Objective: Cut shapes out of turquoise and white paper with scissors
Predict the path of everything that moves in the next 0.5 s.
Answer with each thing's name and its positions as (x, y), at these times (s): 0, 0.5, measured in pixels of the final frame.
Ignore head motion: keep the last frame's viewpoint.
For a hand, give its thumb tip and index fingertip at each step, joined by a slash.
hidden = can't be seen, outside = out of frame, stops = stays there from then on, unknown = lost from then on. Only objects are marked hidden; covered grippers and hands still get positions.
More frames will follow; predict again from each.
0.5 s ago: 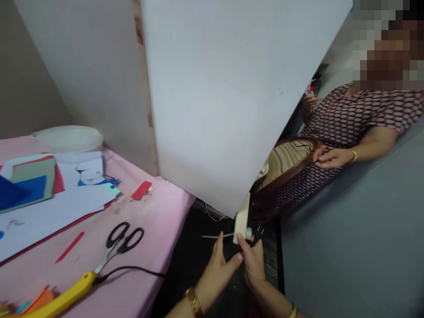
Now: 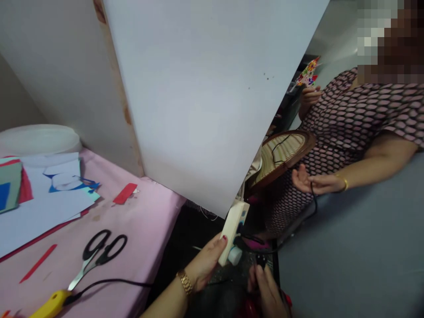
cream power strip: (233, 233) (235, 248)
black plug with cord: (261, 261) (263, 234)
left hand: (229, 237)/(236, 235) (221, 243)/(235, 249)
right hand: (260, 261)/(252, 266) (268, 227)/(267, 246)

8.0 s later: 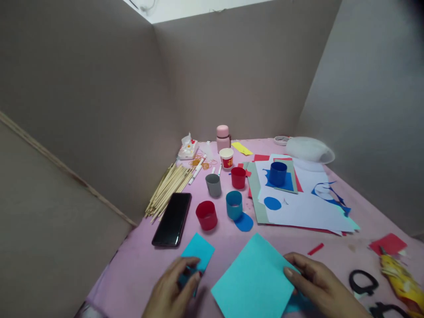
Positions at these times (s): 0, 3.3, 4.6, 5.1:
black-handled scissors: (368, 299) (368, 299) (369, 303) (348, 280)
large light turquoise sheet: (255, 279) (220, 244) stops
turquoise paper rectangle: (298, 303) outside hidden (319, 277)
right hand: (280, 267)/(281, 281) outside (403, 309)/(375, 301) (330, 291)/(328, 270)

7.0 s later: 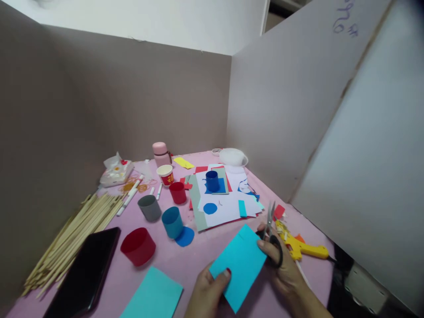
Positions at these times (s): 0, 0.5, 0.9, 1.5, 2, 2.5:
black-handled scissors: (270, 233) (254, 229) (246, 214) (242, 213) stops
turquoise paper rectangle: (240, 266) (219, 249) (214, 238) (216, 232) (220, 237) (222, 236)
left hand: (231, 265)/(235, 259) (209, 249)/(212, 247) (204, 236)/(204, 232) unknown
right hand: (258, 241)/(261, 231) (249, 228)/(246, 226) (234, 218)/(237, 212) (233, 216)/(235, 212) (229, 222)/(231, 216) (230, 221)/(233, 216)

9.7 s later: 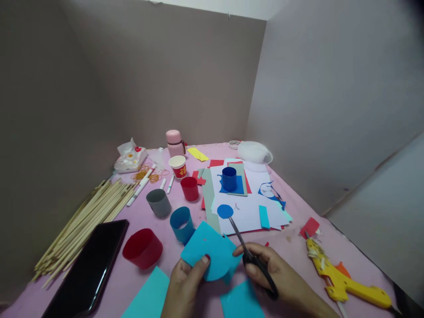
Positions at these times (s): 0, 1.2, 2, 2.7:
black-handled scissors: (248, 255) (247, 266) (246, 268) (244, 271)
turquoise paper rectangle: (207, 252) hidden (208, 255) (211, 262)
right hand: (245, 269)/(233, 260) (248, 285)/(231, 271) (247, 284)/(231, 276) (247, 294)/(231, 272)

